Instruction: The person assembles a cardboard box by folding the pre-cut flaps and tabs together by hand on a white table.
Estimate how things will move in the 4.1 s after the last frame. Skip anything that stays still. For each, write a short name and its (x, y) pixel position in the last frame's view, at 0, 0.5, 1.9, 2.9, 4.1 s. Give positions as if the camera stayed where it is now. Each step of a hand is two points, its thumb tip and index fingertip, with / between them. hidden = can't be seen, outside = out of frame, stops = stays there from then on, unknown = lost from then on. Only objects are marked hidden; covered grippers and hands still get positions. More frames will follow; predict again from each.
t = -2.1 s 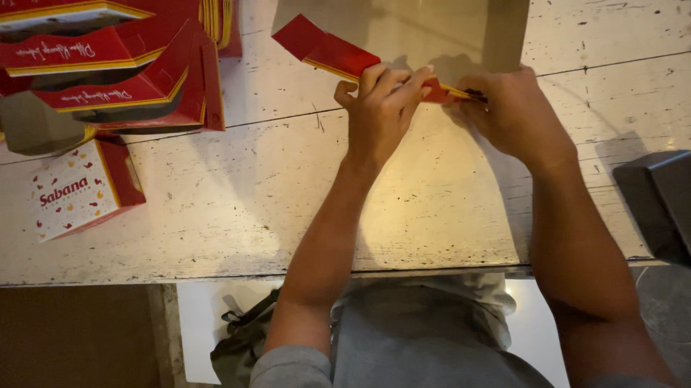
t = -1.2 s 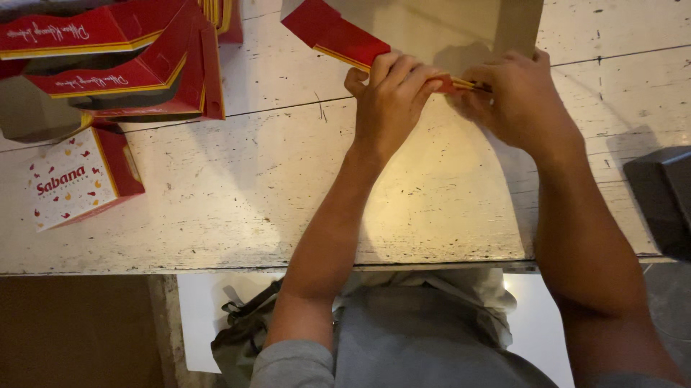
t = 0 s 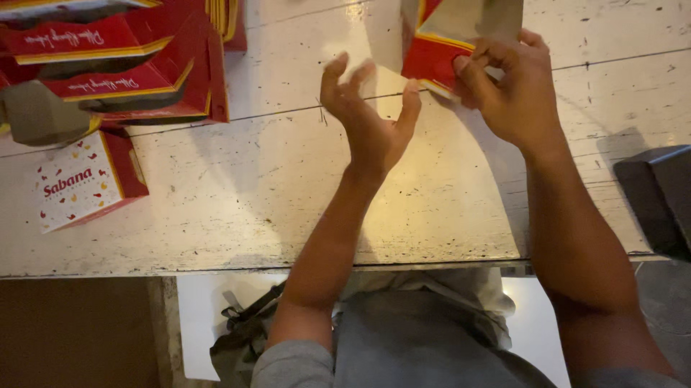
red and white cardboard food box: (459, 43) (440, 47) (450, 31) (446, 36) (464, 19)
left hand: (412, 84)/(365, 58) (429, 98)/(392, 55) (437, 102)/(389, 46) (360, 62)/(380, 36) (431, 95)/(381, 36)
right hand: (459, 64)/(467, 76) (428, 75)/(440, 62) (416, 71)/(414, 68) (398, 132)/(386, 99) (399, 61)/(400, 50)

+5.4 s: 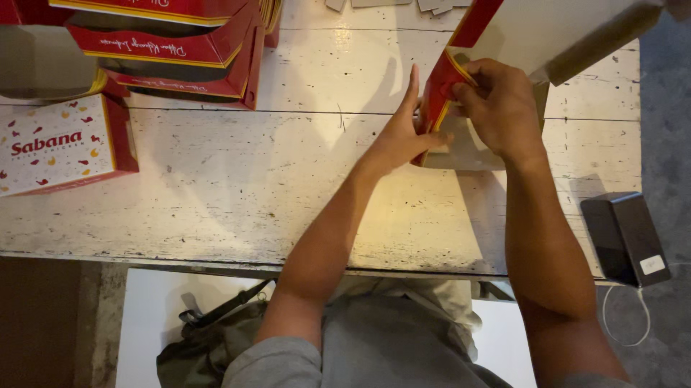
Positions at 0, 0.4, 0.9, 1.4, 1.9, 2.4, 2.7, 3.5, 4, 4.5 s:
red and white cardboard food box: (491, 65) (480, 68) (477, 79) (459, 57) (460, 53) (456, 59) (449, 49) (469, 67) (517, 26) (498, 14)
left hand: (449, 140)/(409, 67) (443, 127)/(405, 55) (447, 126)/(402, 58) (435, 106)/(388, 45) (417, 85)/(403, 68) (420, 82)/(415, 57) (415, 86)/(413, 63) (467, 89)/(463, 76) (510, 49)/(503, 33) (476, 36)/(460, 26)
right hand: (455, 87)/(455, 77) (443, 89)/(446, 87) (429, 105)/(435, 98) (424, 96)/(427, 98) (443, 88)/(441, 85) (435, 97)/(427, 96) (433, 119)/(433, 84) (508, 119)/(491, 71) (522, 55)/outside (516, 62)/outside

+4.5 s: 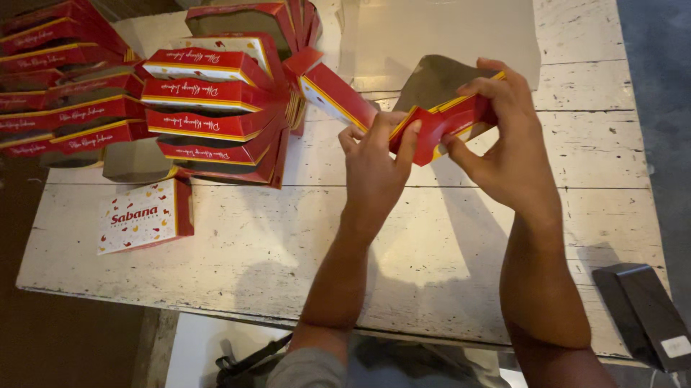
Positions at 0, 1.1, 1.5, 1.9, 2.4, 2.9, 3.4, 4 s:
red and white cardboard food box: (426, 113) (408, 98) (425, 117) (421, 111) (416, 113) (409, 101) (405, 97) (412, 98)
left hand: (417, 127)/(408, 121) (414, 132)/(409, 115) (412, 130)/(407, 121) (412, 127)/(407, 111) (411, 129)/(409, 112) (403, 118)/(401, 110) (403, 114)/(397, 109) (409, 115)/(397, 116)
right hand: (447, 140)/(464, 88) (439, 125)/(445, 106) (436, 126)/(455, 69) (441, 115)/(465, 50) (446, 113)/(464, 50) (452, 100)/(478, 45) (444, 105)/(466, 51) (433, 116)/(466, 52)

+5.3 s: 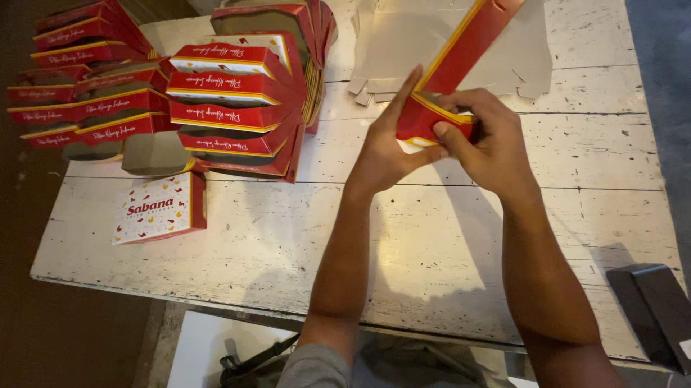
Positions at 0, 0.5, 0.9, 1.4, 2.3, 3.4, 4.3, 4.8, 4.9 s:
red and white cardboard food box: (441, 97) (367, 106) (360, 107) (351, 110) (441, 62) (441, 67) (479, 92) stops
left hand: (451, 156)/(418, 65) (377, 119)/(356, 68) (359, 116)/(334, 86) (361, 117)/(342, 98) (392, 117)/(408, 102) (446, 129)/(383, 59) (450, 153)/(440, 75) stops
right hand: (437, 125)/(442, 98) (394, 172)/(393, 167) (387, 186)/(385, 179) (391, 168)/(394, 164) (421, 140)/(427, 129) (450, 110)/(446, 95) (477, 110)/(479, 81) (459, 125)/(481, 71) (460, 123)/(480, 69)

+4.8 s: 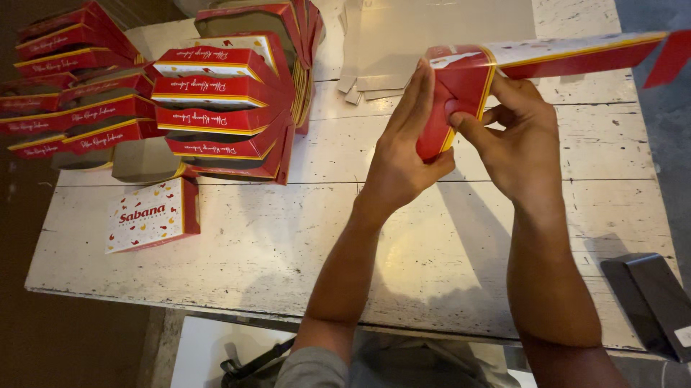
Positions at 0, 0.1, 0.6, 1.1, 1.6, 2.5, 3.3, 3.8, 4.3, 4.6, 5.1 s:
red and white cardboard food box: (470, 84) (470, 82) (469, 90) (471, 81) (483, 80) (479, 72) (487, 85) (501, 91) (495, 97) (458, 119) (430, 104)
left hand: (449, 149)/(424, 73) (446, 150)/(425, 67) (440, 138)/(437, 75) (460, 166)/(436, 74) (449, 136)/(437, 74) (441, 123)/(438, 77) (449, 130)/(440, 82) (453, 134)/(460, 90) (493, 175)/(459, 89) (464, 158)/(449, 81) (441, 118)/(393, 68)
right hand: (450, 119)/(469, 63) (451, 118)/(468, 61) (457, 114)/(459, 70) (463, 111)/(467, 62) (466, 105)/(482, 63) (476, 86)/(469, 91) (473, 96)/(472, 78) (497, 110)/(488, 98) (488, 100)/(492, 79) (451, 141)/(442, 120) (441, 150)/(439, 130)

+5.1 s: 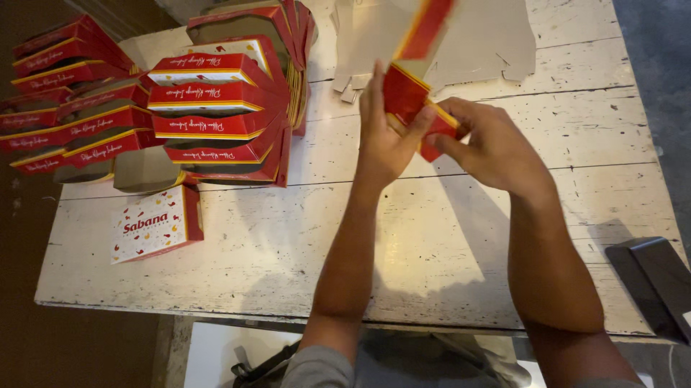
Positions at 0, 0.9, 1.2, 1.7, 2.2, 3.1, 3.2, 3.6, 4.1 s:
red and white cardboard food box: (416, 95) (381, 153) (390, 162) (395, 151) (398, 159) (403, 161) (402, 161) stops
left hand: (428, 109)/(377, 60) (345, 137)/(374, 125) (350, 153)/(381, 145) (349, 162)/(360, 157) (404, 203)/(400, 176) (395, 189)/(385, 183) (395, 189)/(386, 179) (395, 194)/(383, 180) (402, 199)/(385, 188)
right hand: (430, 140)/(428, 121) (387, 227)/(391, 221) (389, 229)/(395, 228) (391, 209)/(396, 204) (410, 191)/(409, 186) (416, 207)/(409, 180) (415, 205)/(408, 183) (413, 211)/(404, 180) (412, 212)/(403, 184)

